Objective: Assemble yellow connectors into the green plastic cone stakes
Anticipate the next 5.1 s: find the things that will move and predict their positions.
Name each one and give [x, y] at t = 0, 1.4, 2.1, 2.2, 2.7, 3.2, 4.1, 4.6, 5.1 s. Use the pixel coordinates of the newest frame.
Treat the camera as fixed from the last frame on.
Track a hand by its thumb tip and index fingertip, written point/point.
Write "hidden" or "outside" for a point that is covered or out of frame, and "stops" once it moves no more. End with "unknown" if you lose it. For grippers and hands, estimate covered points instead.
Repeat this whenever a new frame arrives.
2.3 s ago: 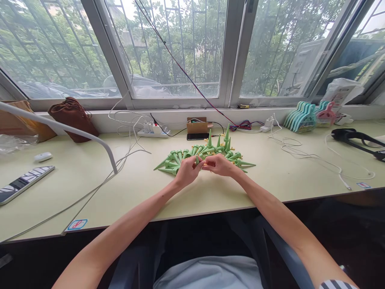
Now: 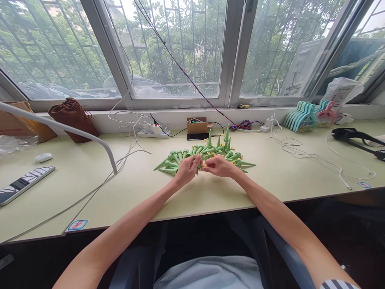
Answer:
left hand: [201, 157]/[202, 165] [204, 162]/[202, 163] [202, 165]/[202, 163] [202, 165]/[202, 163] [202, 165]/[202, 164] [204, 161]/[201, 162] stops
right hand: [202, 169]/[216, 168] [200, 171]/[215, 172] [201, 172]/[214, 172] [201, 172]/[214, 172] [201, 172]/[215, 172] [201, 169]/[214, 171] [203, 165]/[211, 171] [203, 165]/[214, 170] [202, 169]/[208, 171]

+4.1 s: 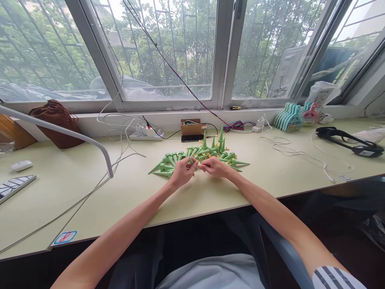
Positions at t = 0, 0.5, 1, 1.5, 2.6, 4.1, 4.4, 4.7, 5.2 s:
green plastic cone stake: [192, 162] [192, 161] [196, 165] [197, 164] [211, 146] [228, 146] stops
left hand: [200, 163]/[197, 166] [199, 160]/[196, 167] [200, 162]/[199, 171] [203, 164]/[201, 170] [196, 158]/[196, 163] [204, 173]/[202, 179] stops
right hand: [199, 167]/[207, 172] [198, 166]/[209, 172] [197, 171]/[203, 173] [197, 171]/[204, 173] [204, 154]/[210, 159] [227, 142]/[232, 148] [227, 142]/[231, 148] [228, 142]/[229, 146] [231, 136]/[232, 140]

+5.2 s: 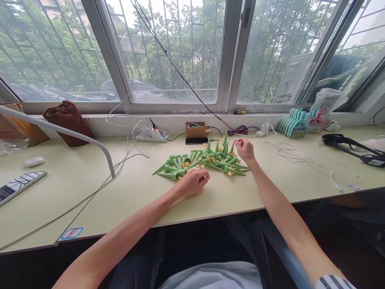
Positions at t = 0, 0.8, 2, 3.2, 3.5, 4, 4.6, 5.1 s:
right hand: [235, 140]/[236, 144] [220, 165]/[223, 164] [222, 154]/[225, 155] [220, 158]/[218, 157] [220, 162]/[216, 158] [222, 163]/[218, 160] [221, 161]/[220, 160] [224, 171]/[225, 165]

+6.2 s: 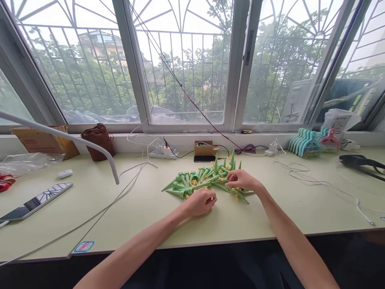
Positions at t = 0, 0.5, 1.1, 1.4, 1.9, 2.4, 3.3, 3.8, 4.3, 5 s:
green plastic cone stake: hidden [226, 186] [220, 185] [216, 185] [214, 186] [211, 184] [229, 155] [227, 150] hidden hidden
left hand: [215, 199]/[213, 206] [215, 197]/[218, 188] [215, 194]/[222, 191] [216, 193]/[221, 192] [216, 191]/[219, 191] [213, 187]/[212, 187] [215, 191]/[217, 193] [215, 194]/[217, 198] [213, 191]/[213, 196] [219, 203]/[218, 209]
right hand: [226, 185]/[229, 183] [223, 171]/[225, 174] [215, 176]/[220, 183] [214, 180]/[220, 186] [214, 180]/[219, 186] [216, 192]/[210, 184] [226, 156]/[227, 158] [224, 151]/[226, 152] [224, 165]/[225, 168] [213, 165]/[212, 164]

